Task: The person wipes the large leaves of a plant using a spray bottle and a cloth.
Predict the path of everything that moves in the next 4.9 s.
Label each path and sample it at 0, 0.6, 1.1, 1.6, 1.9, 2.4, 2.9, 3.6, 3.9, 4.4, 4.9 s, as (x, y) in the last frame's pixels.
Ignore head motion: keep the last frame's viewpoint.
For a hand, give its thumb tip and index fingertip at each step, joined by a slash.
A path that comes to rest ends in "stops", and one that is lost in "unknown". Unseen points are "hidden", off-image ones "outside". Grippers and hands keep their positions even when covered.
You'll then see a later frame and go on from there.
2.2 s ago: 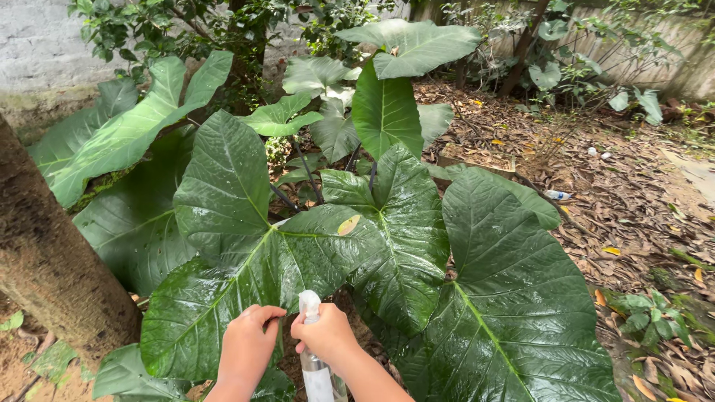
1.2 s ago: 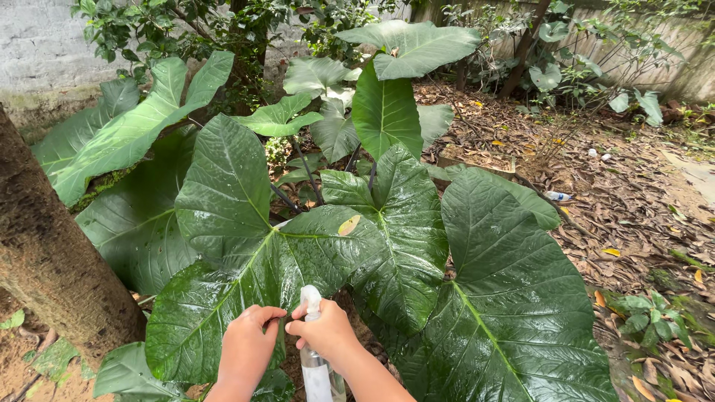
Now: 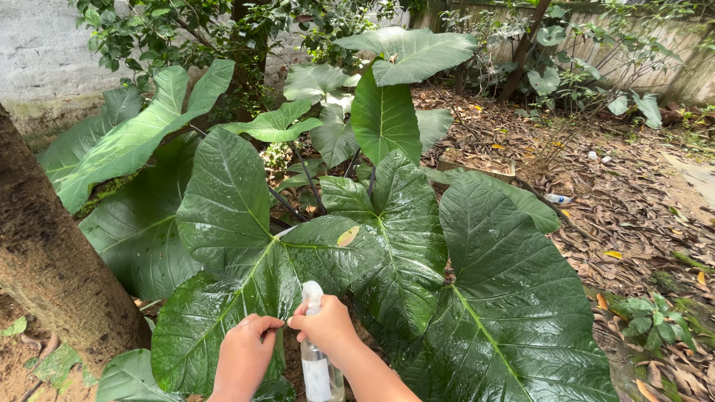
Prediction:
clear spray bottle with white nozzle: (317, 351) (313, 342) (309, 366) (318, 361) (322, 352) (321, 342) (315, 339) (325, 354) (325, 352) (321, 356) (324, 349)
large green leaf with a yellow spot: (259, 257) (260, 259) (257, 255) (256, 256) (256, 255) (255, 251) (258, 247) (254, 241) (256, 248) stops
left hand: (271, 331)/(277, 325) (269, 334)/(275, 326) (266, 329)/(269, 322) (260, 328)/(263, 320) (260, 328)/(262, 321) (261, 327)/(261, 316) (297, 310)/(298, 274) (287, 298)/(293, 287) (287, 305)/(295, 296) (287, 313)/(296, 301) (285, 314)/(293, 303)
right hand: (291, 321)/(300, 315) (287, 316)/(292, 308) (284, 352)/(291, 341) (291, 340)/(300, 330) (297, 322)/(304, 319) (304, 307)/(309, 296) (298, 302)/(301, 288) (299, 328)/(305, 318) (299, 324)/(309, 315) (294, 331)/(302, 325) (299, 322)/(307, 318)

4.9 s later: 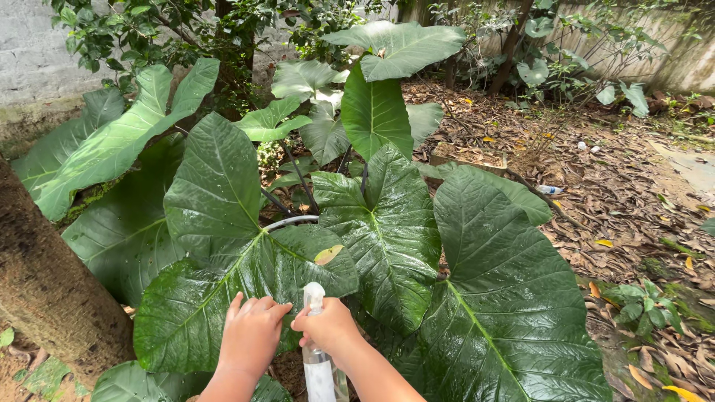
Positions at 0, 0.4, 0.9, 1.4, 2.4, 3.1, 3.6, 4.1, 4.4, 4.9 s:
clear spray bottle with white nozzle: (320, 351) (319, 347) (320, 340) (319, 335) (328, 320) (325, 359) (329, 349) (321, 341) (316, 337) (322, 350)
left hand: (280, 316)/(288, 305) (278, 324)/(288, 310) (278, 325)/(289, 313) (279, 329)/(288, 318) (275, 328)/(282, 319) (248, 328)/(254, 321) (245, 326)/(250, 320) (269, 326)/(253, 303) (289, 324)/(276, 293) (269, 309)/(271, 298)
right hand: (294, 323)/(302, 319) (292, 320)/(300, 320) (296, 311)/(304, 310) (292, 304)/(302, 303) (308, 285)/(317, 283) (298, 340)/(309, 332) (310, 317)/(325, 311) (306, 312)/(318, 299) (306, 301)/(318, 290) (293, 327)/(305, 313)

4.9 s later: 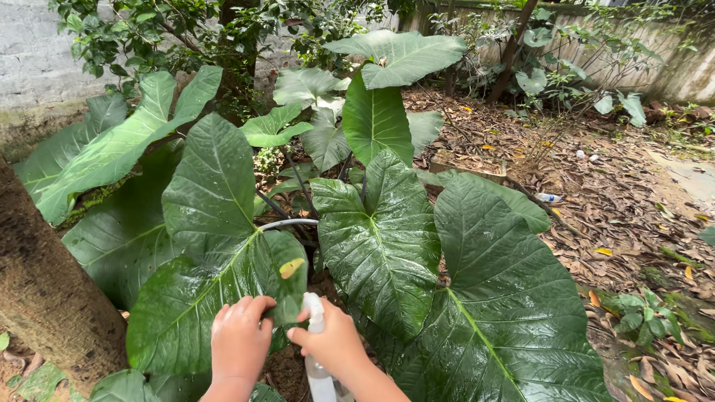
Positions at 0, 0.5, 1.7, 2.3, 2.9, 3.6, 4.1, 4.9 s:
clear spray bottle with white nozzle: (321, 358) (313, 366) (319, 370) (308, 370) (279, 363) (288, 343) (296, 327) (282, 334)
large green leaf with a yellow spot: (235, 252) (229, 250) (224, 252) (218, 251) (192, 256) (188, 250) (196, 255) (205, 259)
left hand: (268, 316)/(270, 306) (258, 313)/(263, 306) (255, 320)/(260, 314) (241, 320)/(245, 315) (203, 330)/(212, 320) (199, 332)/(209, 319) (200, 335)/(209, 323) (182, 329)/(190, 317)
right hand: (291, 335)/(304, 321) (289, 346)/(298, 342) (299, 355)/(309, 355) (283, 369)/(294, 357) (255, 355)/(265, 354) (259, 334)/(269, 319) (265, 317)/(275, 309) (245, 333)/(253, 318)

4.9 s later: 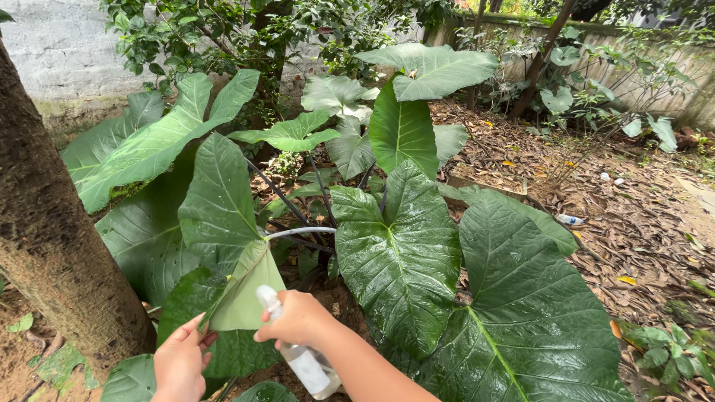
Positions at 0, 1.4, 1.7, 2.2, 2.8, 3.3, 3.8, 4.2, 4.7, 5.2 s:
clear spray bottle with white nozzle: (297, 344) (289, 347) (278, 373) (272, 381) (292, 389) outside outside outside (392, 376) (411, 378)
large green leaf with a yellow spot: (232, 265) (232, 262) (233, 263) (282, 215) stops
glossy heart-shaped green leaf: (397, 255) (397, 255) (397, 255) (397, 255) (397, 255) (397, 255) (397, 255) (397, 255) (397, 255) (425, 240)
left hand: (198, 328)/(206, 316) (207, 336)/(212, 323) (212, 326)/(215, 315) (220, 318)/(221, 311) (248, 313)/(250, 305) (315, 323)/(318, 316) (313, 355)/(317, 347) (328, 334)/(326, 334) (353, 303)/(347, 309) (380, 318)/(374, 326)
right hand: (261, 339)/(270, 324) (251, 331)/(272, 323) (243, 364)/(257, 348) (236, 364)/(249, 348) (259, 356)/(273, 340) (321, 366)/(337, 350) (365, 390)/(378, 381) (353, 374)/(366, 359) (363, 340)/(375, 326) (391, 326)/(396, 323)

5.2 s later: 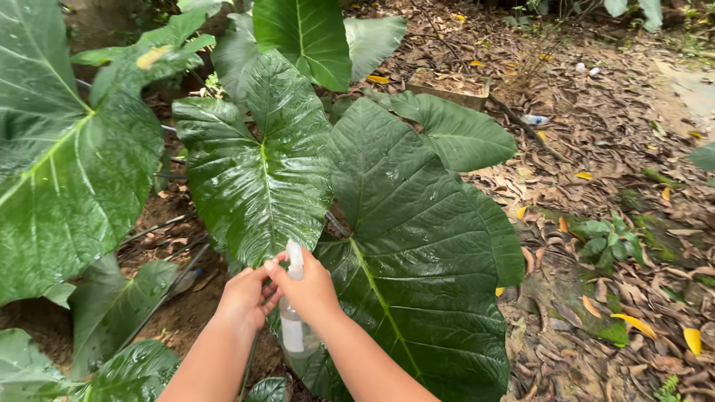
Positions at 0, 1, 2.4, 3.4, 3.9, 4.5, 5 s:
clear spray bottle with white nozzle: (297, 306) (320, 311) (332, 319) stops
glossy heart-shaped green leaf: (265, 168) (283, 188) (295, 193) (307, 197) stops
left hand: (269, 265)/(264, 273) (285, 270)/(279, 281) (281, 288)/(279, 291) (279, 286)/(275, 292) (276, 293)/(271, 292) stops
right hand: (269, 266)/(278, 262) (289, 289)/(297, 276) (305, 302)/(309, 302) stops

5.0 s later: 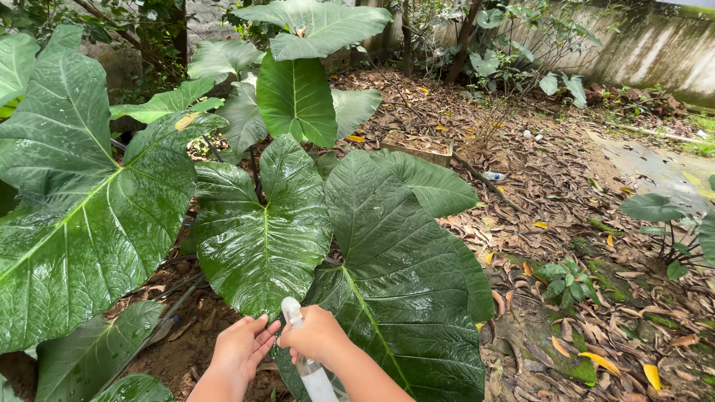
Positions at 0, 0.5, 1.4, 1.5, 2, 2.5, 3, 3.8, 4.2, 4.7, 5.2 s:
left hand: (263, 317)/(260, 320) (263, 317)/(259, 321) (263, 318)/(261, 319) (262, 318)/(260, 320) (260, 322)/(257, 325) (264, 321)/(262, 324) (269, 319)/(268, 323) (262, 321)/(259, 314) (262, 323)/(263, 319) (266, 316)/(272, 325) (268, 315)/(277, 324)

